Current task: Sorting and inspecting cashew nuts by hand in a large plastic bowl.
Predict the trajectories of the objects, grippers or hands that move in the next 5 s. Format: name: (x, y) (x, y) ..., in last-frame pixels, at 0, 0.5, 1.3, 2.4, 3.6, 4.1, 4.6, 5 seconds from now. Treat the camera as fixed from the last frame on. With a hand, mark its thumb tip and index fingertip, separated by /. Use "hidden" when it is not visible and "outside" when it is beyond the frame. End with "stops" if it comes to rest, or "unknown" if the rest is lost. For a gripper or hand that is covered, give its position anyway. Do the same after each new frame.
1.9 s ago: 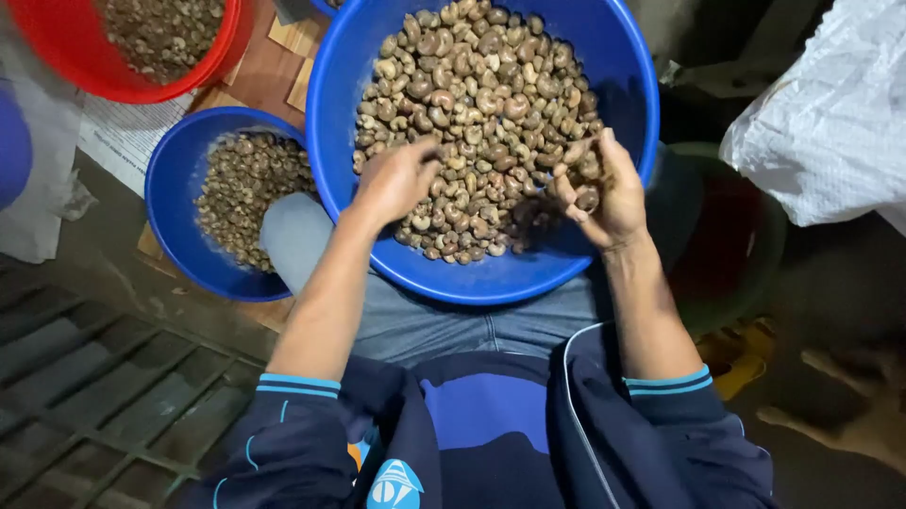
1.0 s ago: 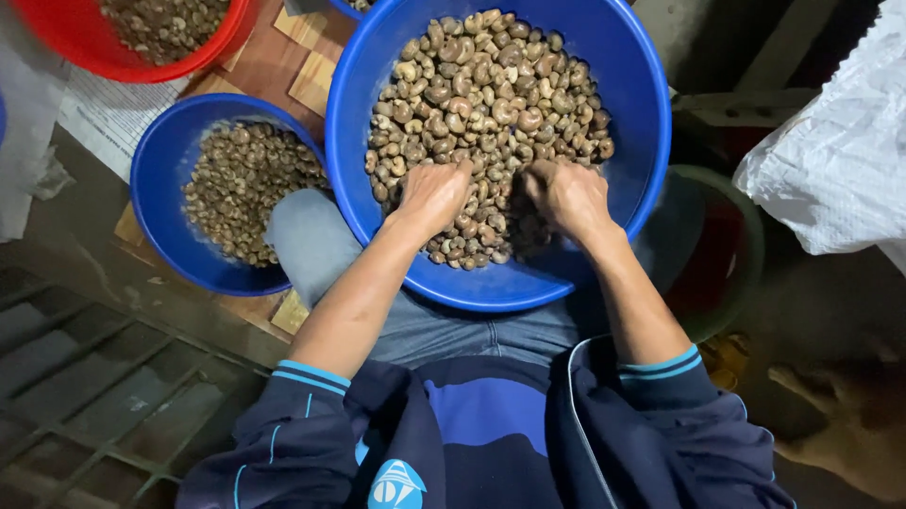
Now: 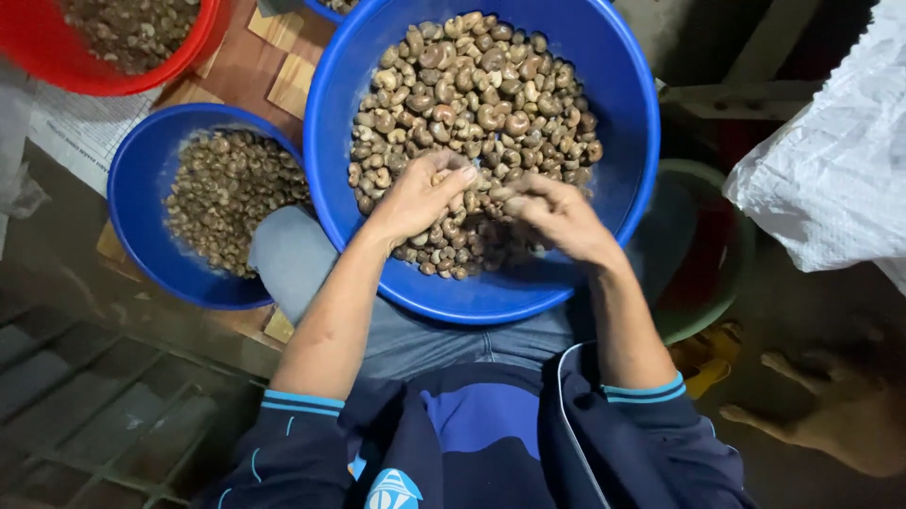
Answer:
handful of cashew nuts: (521, 202) (487, 206) (516, 216) hidden hidden hidden hidden hidden
left hand: (470, 171)/(473, 176) (473, 163)/(471, 163) (507, 201)/(503, 175) (459, 142)/(447, 109) (435, 154)/(439, 144) (438, 134)/(440, 115) (428, 167)/(427, 177) (435, 188)/(427, 181)
right hand: (513, 203)/(504, 198) (497, 181)/(488, 200) (541, 168)/(502, 179) (643, 278)/(686, 257) (469, 275)/(456, 226) (482, 251)/(471, 201) (546, 198)/(551, 156) (530, 189)/(539, 185)

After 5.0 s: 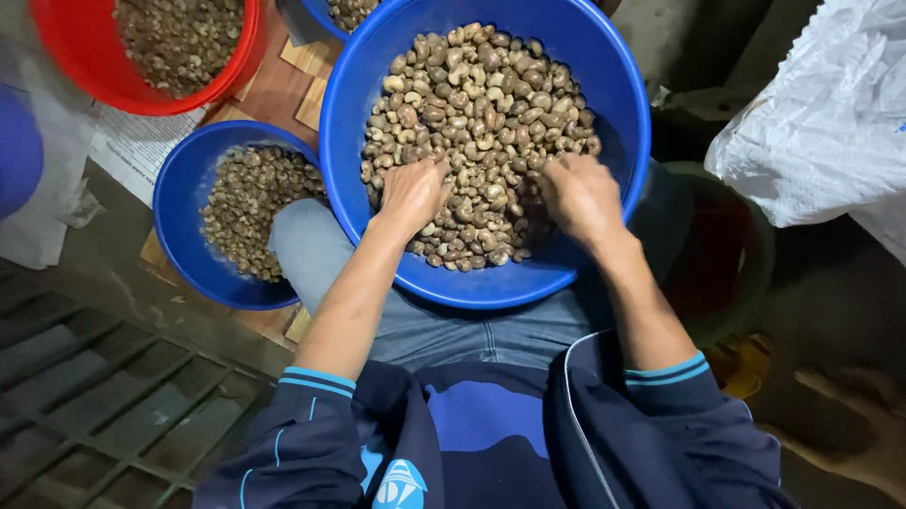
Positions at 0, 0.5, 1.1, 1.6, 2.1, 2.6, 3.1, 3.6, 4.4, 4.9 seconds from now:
handful of cashew nuts: hidden hidden (630, 191) (621, 190) (612, 189) (604, 189) hidden hidden hidden (679, 184)
left hand: (450, 186)/(443, 180) (446, 184)/(439, 168) (455, 145)/(458, 149) (471, 180)/(461, 175) (463, 191)/(459, 166) (470, 144)/(468, 140) (484, 149)/(476, 161) (482, 154)/(481, 159) (482, 167)/(481, 163) (547, 169)/(542, 134)
right hand: (538, 182)/(547, 178) (506, 186)/(517, 183) (645, 154)/(627, 169) (578, 182)/(579, 191) (535, 236)/(553, 218) (618, 168)/(603, 161) (528, 215)/(531, 203) (578, 153)/(591, 148) (517, 193)/(528, 192) (712, 140)/(670, 158)

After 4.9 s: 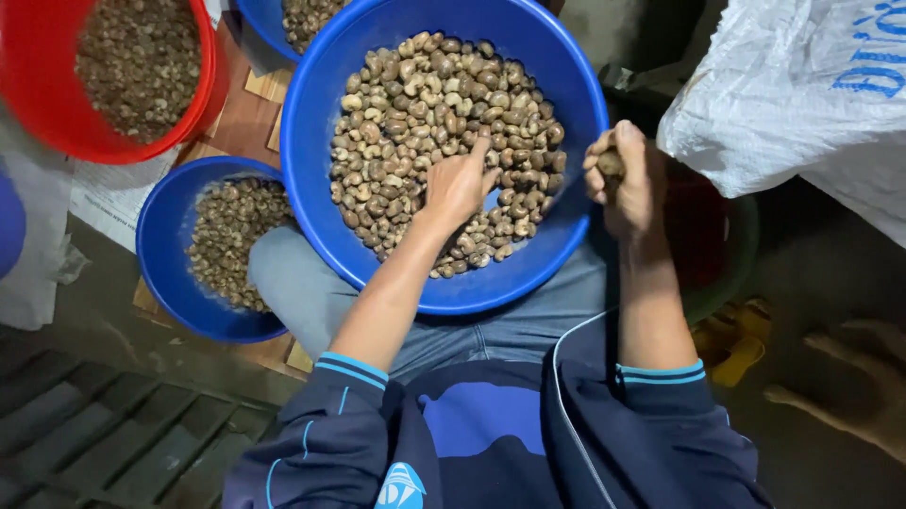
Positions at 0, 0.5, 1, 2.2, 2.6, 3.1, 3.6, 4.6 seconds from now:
handful of cashew nuts: (609, 168) (587, 144) hidden hidden (504, 164) (529, 150) hidden hidden
left hand: (493, 169)/(483, 135) (469, 137)/(465, 135) (392, 156)/(392, 150) (395, 164)/(394, 155) (396, 162)/(397, 157) (400, 180)/(412, 158) (394, 197)/(412, 165) (435, 226)/(434, 218)
right hand: (630, 122)/(597, 145) (566, 129)/(569, 124) (511, 131)/(527, 125) (530, 137)/(530, 126) (503, 144)/(503, 155) (522, 125)/(512, 111) (457, 236)/(436, 235) (506, 173)/(507, 157)

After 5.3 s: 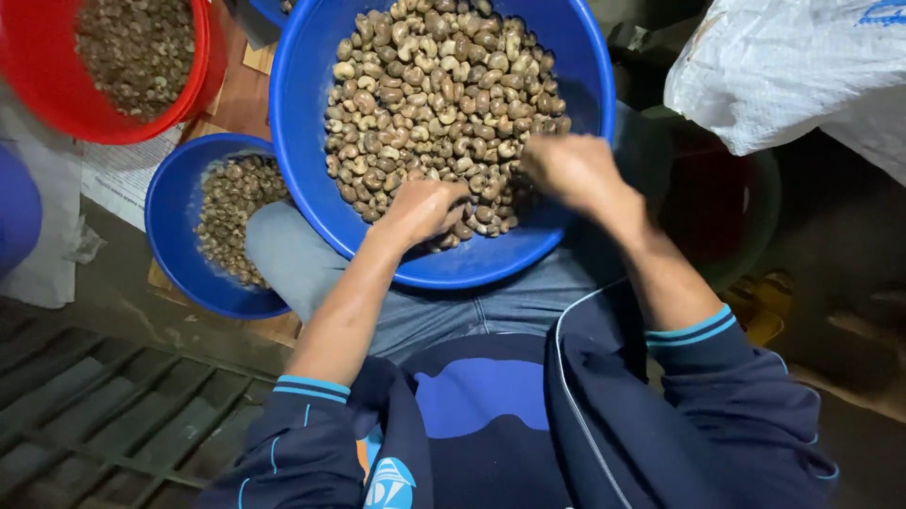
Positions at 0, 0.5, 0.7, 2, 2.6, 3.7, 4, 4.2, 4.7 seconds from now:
handful of cashew nuts: hidden hidden hidden hidden (516, 181) (504, 174) (512, 178) (480, 198) (481, 201)
left hand: (457, 212)/(458, 205) (442, 173)/(439, 157) (453, 195)/(458, 178) (429, 183)/(418, 179) (436, 230)/(427, 224) (430, 230)/(434, 221) (443, 218)/(443, 199) (446, 178)/(438, 155) (507, 198)/(505, 175)
right hand: (533, 161)/(540, 162) (519, 191)/(528, 186) (511, 163)/(517, 160) (493, 222)/(492, 218) (513, 162)/(499, 170) (488, 156)/(500, 163) (501, 140)/(500, 153) (480, 165)/(479, 183) (478, 166)/(456, 179)

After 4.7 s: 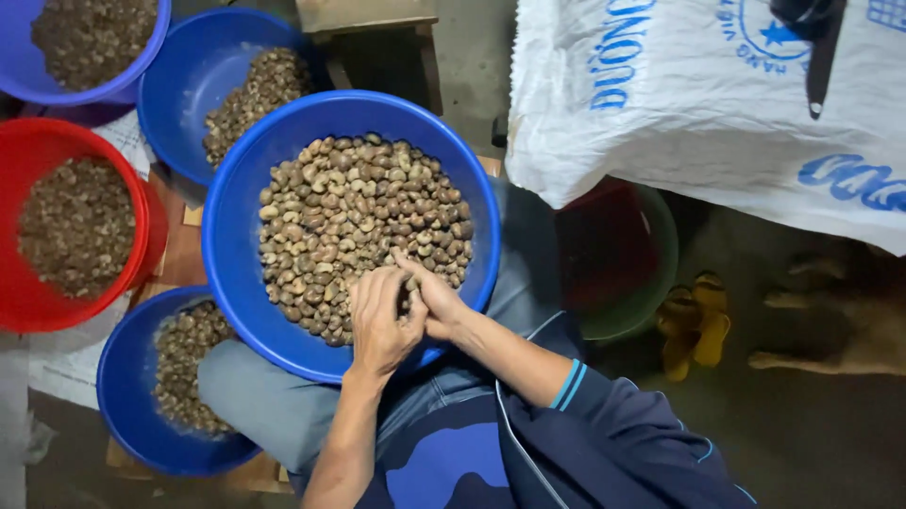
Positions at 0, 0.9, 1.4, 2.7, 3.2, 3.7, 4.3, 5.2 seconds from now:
handful of cashew nuts: (406, 293) (593, 240) hidden hidden hidden hidden hidden hidden
left hand: (417, 288)/(410, 271) (351, 292)/(333, 255) (333, 280)/(318, 251) (291, 285)/(293, 279) (334, 310)/(332, 294) (342, 296)/(342, 297) (300, 283)/(306, 294) (346, 306)/(340, 290)
right hand: (402, 262)/(388, 277) (617, 206)/(600, 213) (617, 247)/(623, 230) (431, 289)/(423, 268) (361, 287)/(368, 283) (371, 268)/(375, 264) (364, 282)/(371, 273) (388, 221)/(395, 211)

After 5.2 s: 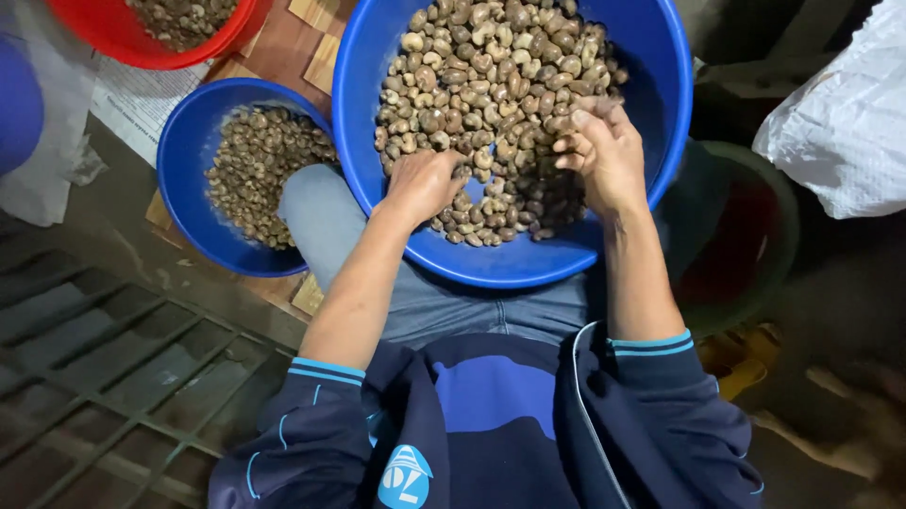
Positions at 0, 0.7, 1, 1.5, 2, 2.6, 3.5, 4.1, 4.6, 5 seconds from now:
handful of cashew nuts: (578, 139) hidden hidden hidden (569, 118) hidden hidden hidden hidden hidden
left hand: (459, 184)/(457, 164) (466, 167)/(465, 158) (482, 146)/(483, 142) (488, 155)/(486, 148) (492, 157)/(490, 156) (443, 125)/(447, 143) (448, 196)/(444, 199) (439, 138)/(443, 125) (468, 148)/(466, 168) (464, 169)/(476, 166)
right hand: (577, 112)/(580, 105) (509, 151)/(520, 138) (516, 149)/(537, 136) (511, 144)/(529, 140) (591, 108)/(583, 92) (472, 199)/(479, 191) (508, 159)/(500, 161) (509, 174)/(521, 186) (515, 204)/(529, 187) (524, 201)/(535, 193)

